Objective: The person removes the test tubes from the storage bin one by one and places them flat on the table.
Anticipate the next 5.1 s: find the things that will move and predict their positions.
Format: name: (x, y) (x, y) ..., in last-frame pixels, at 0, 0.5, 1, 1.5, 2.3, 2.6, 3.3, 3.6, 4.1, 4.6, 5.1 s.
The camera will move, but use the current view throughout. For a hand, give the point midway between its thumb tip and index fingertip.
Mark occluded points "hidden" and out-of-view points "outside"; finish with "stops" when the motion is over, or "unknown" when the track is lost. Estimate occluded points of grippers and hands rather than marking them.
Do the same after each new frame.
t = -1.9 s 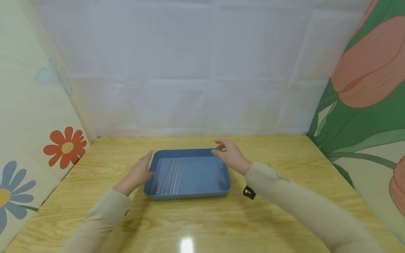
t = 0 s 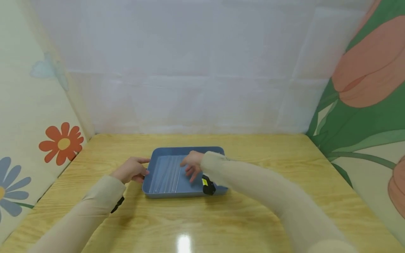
clear glass test tube: (177, 174) (177, 174) (178, 174) (182, 173) (188, 170) (190, 166) (202, 163) (207, 163) (215, 161) (219, 161) (223, 162)
right hand: (177, 162) (172, 166) (171, 170) (173, 172) (177, 169) (179, 163) (189, 155) (194, 155) (202, 152) (208, 153) (211, 153)

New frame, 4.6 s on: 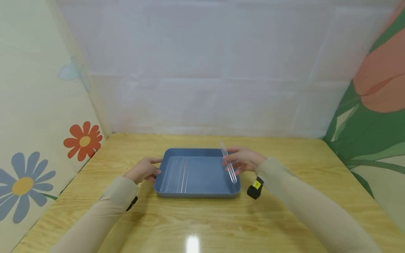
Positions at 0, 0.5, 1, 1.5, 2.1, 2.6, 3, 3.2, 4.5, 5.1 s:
clear glass test tube: (228, 164) (232, 165) (236, 166) (240, 166) (250, 168) (257, 168) (261, 169) (265, 170) (277, 168) (281, 168)
right hand: (217, 155) (221, 155) (225, 157) (229, 157) (238, 157) (244, 158) (249, 159) (253, 159) (265, 158) (270, 159)

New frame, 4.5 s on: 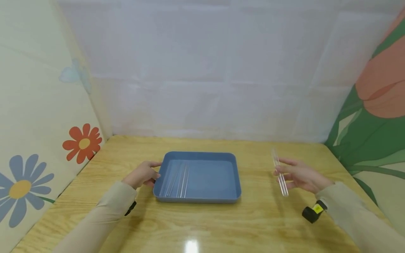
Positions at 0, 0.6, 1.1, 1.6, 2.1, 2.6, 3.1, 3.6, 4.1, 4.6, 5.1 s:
clear glass test tube: (280, 173) (284, 174) (289, 173) (296, 174) (301, 175) (307, 177) (308, 177) (312, 176) (317, 176) (319, 176) (321, 178)
right hand: (268, 163) (272, 163) (277, 164) (284, 166) (291, 166) (296, 169) (299, 170) (301, 170) (307, 169) (309, 168) (311, 170)

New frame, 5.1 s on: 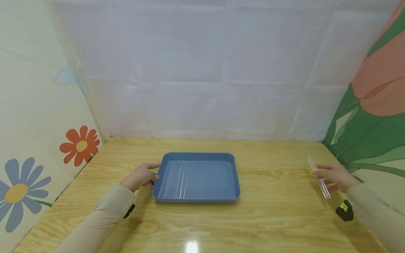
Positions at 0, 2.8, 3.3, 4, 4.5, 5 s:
clear glass test tube: (319, 176) hidden hidden (324, 184) stops

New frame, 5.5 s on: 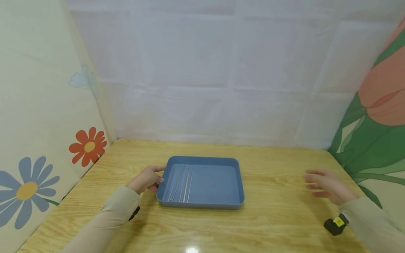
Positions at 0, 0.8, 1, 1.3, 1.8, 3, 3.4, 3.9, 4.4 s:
right hand: (300, 174) (286, 172) (284, 172) (280, 171) (271, 172) (254, 172) (248, 174) (242, 175) (237, 174)

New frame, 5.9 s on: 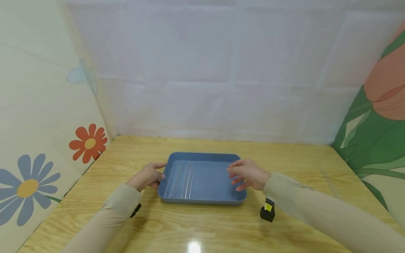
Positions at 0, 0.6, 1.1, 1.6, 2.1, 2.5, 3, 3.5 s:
right hand: (221, 169) (216, 171) (210, 170) (203, 168) (197, 168) (192, 169) (186, 174) (185, 173)

